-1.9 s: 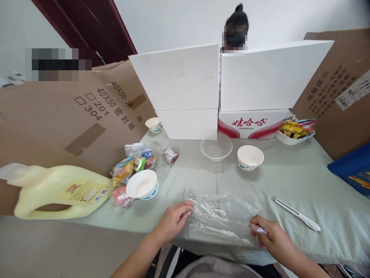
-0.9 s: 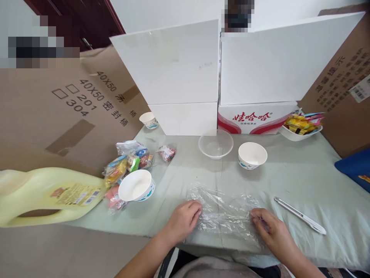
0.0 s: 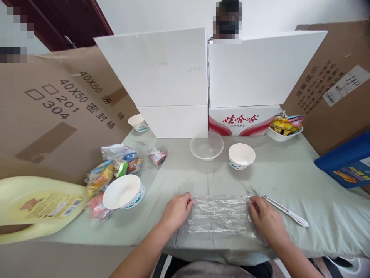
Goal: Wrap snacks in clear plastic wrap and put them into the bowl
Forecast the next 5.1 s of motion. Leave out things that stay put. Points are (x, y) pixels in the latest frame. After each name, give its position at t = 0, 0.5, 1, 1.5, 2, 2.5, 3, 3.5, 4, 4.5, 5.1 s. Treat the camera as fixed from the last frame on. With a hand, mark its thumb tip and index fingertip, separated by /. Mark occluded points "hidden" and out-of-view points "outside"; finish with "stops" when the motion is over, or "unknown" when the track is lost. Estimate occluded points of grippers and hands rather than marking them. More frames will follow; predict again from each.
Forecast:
clear plastic wrap sheet: (221, 215) (220, 214) (224, 215) (223, 217) (223, 217) (222, 215) (222, 205) (220, 206) (225, 210) (233, 222) (223, 208)
left hand: (190, 202)/(191, 205) (191, 201)/(191, 204) (222, 229)/(226, 211) (213, 239)/(218, 210) (185, 240)/(193, 235) (184, 224)/(190, 225) (189, 195)/(192, 193) (211, 206)/(214, 196) (207, 210)/(206, 195) (229, 249)/(235, 242) (220, 239)/(227, 231)
right hand: (251, 203)/(249, 201) (250, 198)/(247, 197) (250, 197)/(248, 196) (233, 224)/(229, 202) (259, 253)/(250, 236) (260, 244)/(254, 239) (252, 202)/(250, 203) (223, 218)/(221, 200) (250, 242)/(251, 211) (264, 250)/(255, 249) (222, 190)/(220, 189)

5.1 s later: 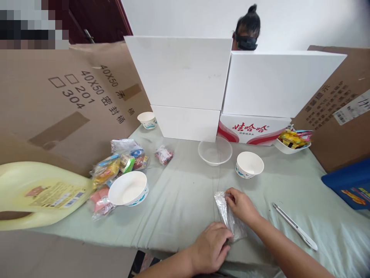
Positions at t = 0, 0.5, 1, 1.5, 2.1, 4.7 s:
clear plastic wrap sheet: (229, 216) (226, 214) (230, 212) (229, 226) (223, 209) hidden
clear plastic wrap sheet: (164, 155) (164, 155) (164, 155) (164, 155) (164, 155) (172, 157)
red and black snack packets: (164, 156) (164, 156) (164, 156) (164, 156) (164, 156) (172, 156)
left hand: (225, 248)/(233, 241) (226, 218)/(226, 217) (224, 214)/(227, 210) (226, 217)/(230, 211) (218, 205)/(224, 195) (168, 156)/(168, 152)
right hand: (228, 197)/(225, 196) (227, 197)/(224, 199) (233, 245)/(227, 227) (235, 249)/(227, 247) (227, 201)/(228, 205) (275, 218)/(275, 208)

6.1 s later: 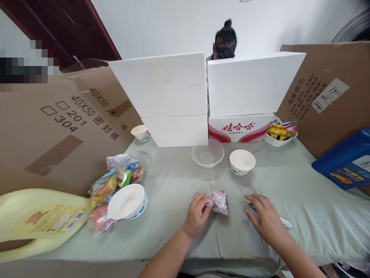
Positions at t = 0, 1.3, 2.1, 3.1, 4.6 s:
clear plastic wrap sheet: (219, 202) (209, 210) (213, 210) (205, 210) (217, 221)
red and black snack packets: (219, 202) (210, 202) (207, 202) (193, 176) (210, 155)
left hand: (211, 205)/(213, 201) (206, 226)/(212, 229) (205, 208)/(208, 195) (195, 182)/(196, 168) (215, 207)/(217, 191)
right hand: (247, 209)/(245, 198) (232, 220)/(232, 226) (226, 202)/(221, 193) (226, 203)/(220, 194) (225, 225)/(221, 228)

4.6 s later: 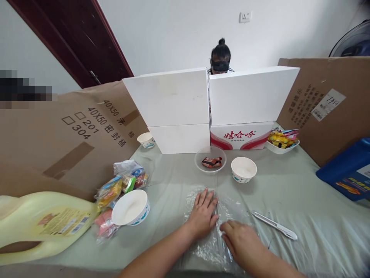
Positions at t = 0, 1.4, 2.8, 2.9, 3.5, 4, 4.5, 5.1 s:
clear plastic wrap sheet: (219, 229) (219, 233) (230, 224) (231, 224) (217, 222) (223, 222) (222, 219) (219, 219)
white tongs: (276, 225) (276, 225) (306, 239) (296, 225) stops
left hand: (217, 216)/(219, 199) (187, 243)/(189, 246) (230, 235)/(235, 213) (232, 236)/(236, 212) (195, 235)/(199, 223) (186, 236)/(194, 237) (189, 219)/(192, 221) (186, 209)/(188, 208)
right hand: (227, 235)/(222, 238) (260, 264)/(253, 268) (262, 206)/(262, 202) (244, 217)/(242, 205) (233, 232)/(230, 208) (258, 271)/(247, 251) (257, 243)/(253, 237) (254, 222)/(250, 218)

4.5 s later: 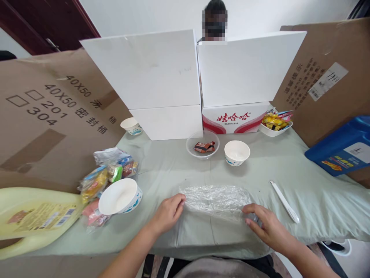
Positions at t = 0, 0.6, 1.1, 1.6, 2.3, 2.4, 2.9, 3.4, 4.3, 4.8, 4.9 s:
clear plastic wrap sheet: (215, 201) (212, 201) (213, 202) (216, 201) (217, 211) (221, 213) (219, 208) (217, 204) (214, 201) (217, 199) (217, 199)
left hand: (181, 203)/(185, 205) (179, 194)/(181, 193) (183, 189)/(184, 184) (215, 213)/(218, 194) (209, 212)/(211, 204) (224, 224)/(227, 215) (226, 248)/(221, 213) (217, 234)/(223, 220) (211, 200)/(215, 196) (217, 210)/(218, 194) (218, 213)/(219, 195)
right hand: (247, 220)/(243, 215) (245, 201)/(241, 198) (242, 202)/(239, 195) (240, 203)/(237, 192) (243, 241)/(236, 223) (248, 243)/(241, 235) (234, 215)/(225, 213) (211, 189)/(208, 187) (214, 206)/(211, 202) (219, 225)/(213, 220) (219, 224)/(213, 221)

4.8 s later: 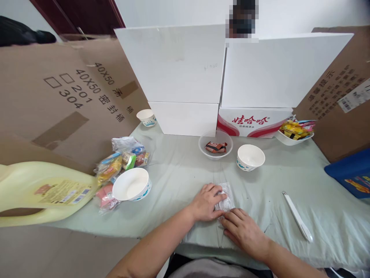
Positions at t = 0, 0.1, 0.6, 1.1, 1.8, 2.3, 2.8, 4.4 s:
clear plastic wrap sheet: (225, 201) (225, 201) (225, 204) (222, 200) (224, 196) (223, 191) hidden hidden
wrapped white snack packet: (124, 144) (124, 144) (124, 144) (124, 144) (124, 144) (124, 144) (124, 144) (148, 123)
left hand: (224, 212)/(227, 197) (225, 216)/(228, 197) (219, 206)/(230, 192) (215, 195)/(222, 188) (222, 207)/(224, 204) (214, 195)/(218, 196) (213, 196)/(217, 195) (148, 128)/(147, 127)
right hand: (226, 228)/(221, 222) (226, 227)/(220, 223) (226, 209)/(223, 207) (223, 192)/(222, 192) (227, 201)/(223, 199) (232, 194)/(228, 194) (239, 159)/(240, 155) (221, 206)/(219, 210)

